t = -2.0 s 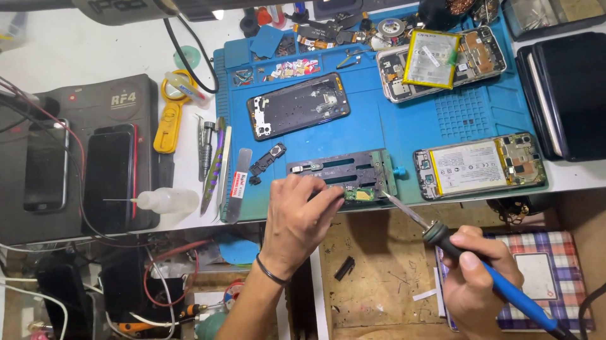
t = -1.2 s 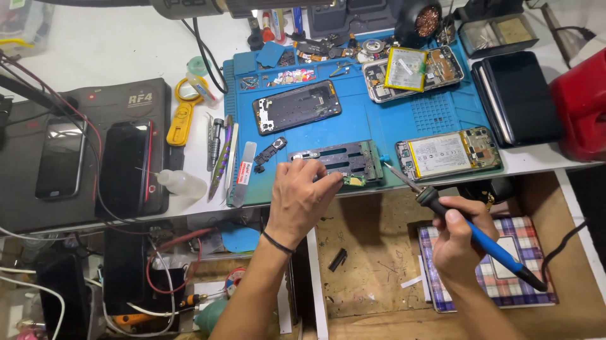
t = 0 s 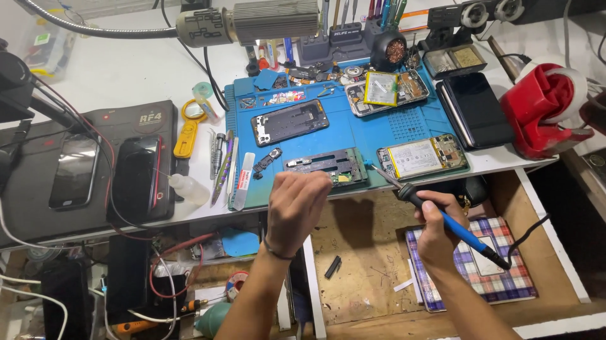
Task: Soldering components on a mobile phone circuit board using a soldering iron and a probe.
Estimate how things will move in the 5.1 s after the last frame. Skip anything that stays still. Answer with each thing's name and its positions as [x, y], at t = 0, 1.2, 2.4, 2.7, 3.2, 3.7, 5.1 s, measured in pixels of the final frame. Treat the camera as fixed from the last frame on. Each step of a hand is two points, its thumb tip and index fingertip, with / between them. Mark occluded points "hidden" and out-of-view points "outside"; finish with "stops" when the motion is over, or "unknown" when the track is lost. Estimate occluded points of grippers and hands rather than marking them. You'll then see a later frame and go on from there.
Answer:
blue-handled soldering iron: [438, 216] [439, 216] [438, 216] [441, 214] [451, 212] [452, 215] [447, 217]
left hand: [330, 183]/[334, 182] [341, 220]/[349, 224] [329, 189]/[325, 178] [320, 185]/[321, 178] [319, 184]/[321, 174] [312, 181]/[310, 170] [309, 179]/[305, 168]
right hand: [426, 201]/[417, 194] [427, 205]/[419, 198] [427, 201]/[419, 196] [428, 200]/[420, 194] [437, 196]/[428, 189] [436, 196]/[427, 189] [431, 199]/[423, 192]

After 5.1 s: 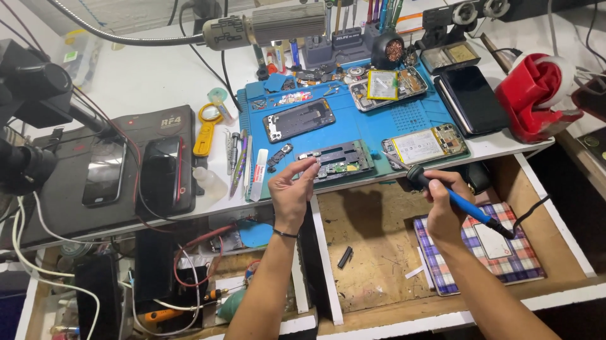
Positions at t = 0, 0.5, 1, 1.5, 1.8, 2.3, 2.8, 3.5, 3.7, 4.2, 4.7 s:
blue-handled soldering iron: [448, 195] [428, 186] [418, 189] [415, 192] [414, 192] [410, 193] [410, 192] [411, 192] [414, 189] [376, 192] [373, 191]
left hand: [317, 167]/[313, 157] [330, 166]/[336, 165] [342, 160]/[343, 156] [338, 157]/[342, 156] [340, 155]/[340, 159] [341, 157]/[340, 160] [336, 156]/[338, 159] [334, 158]/[336, 162] [332, 161]/[334, 160] stops
right hand: [432, 178]/[424, 174] [416, 174]/[407, 172] [409, 186]/[402, 182] [413, 192]/[406, 188] [412, 192]/[404, 189] [406, 193]/[397, 191] [404, 192]/[396, 190] [404, 190]/[396, 188] [405, 191]/[399, 187] [361, 200]/[362, 182] [361, 196]/[361, 178]

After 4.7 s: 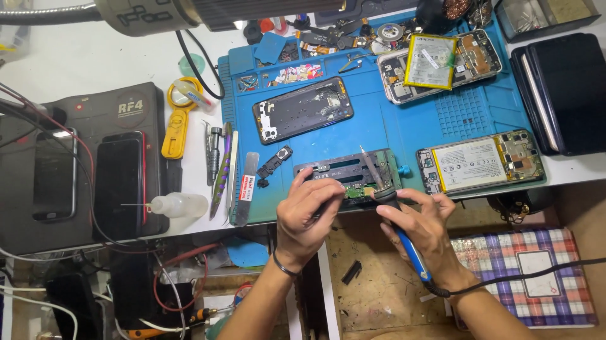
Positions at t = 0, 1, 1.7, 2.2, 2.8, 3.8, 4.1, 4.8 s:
blue-handled soldering iron: [398, 225] [396, 227] [397, 225] [465, 233] [454, 230] stops
left hand: [341, 195]/[343, 193] [355, 198]/[357, 204] [357, 192]/[359, 200] [353, 192]/[357, 199] stops
right hand: [380, 223]/[383, 208] [380, 229]/[383, 211] [383, 230]/[385, 213] [458, 235]/[440, 228] [447, 229]/[426, 228] stops

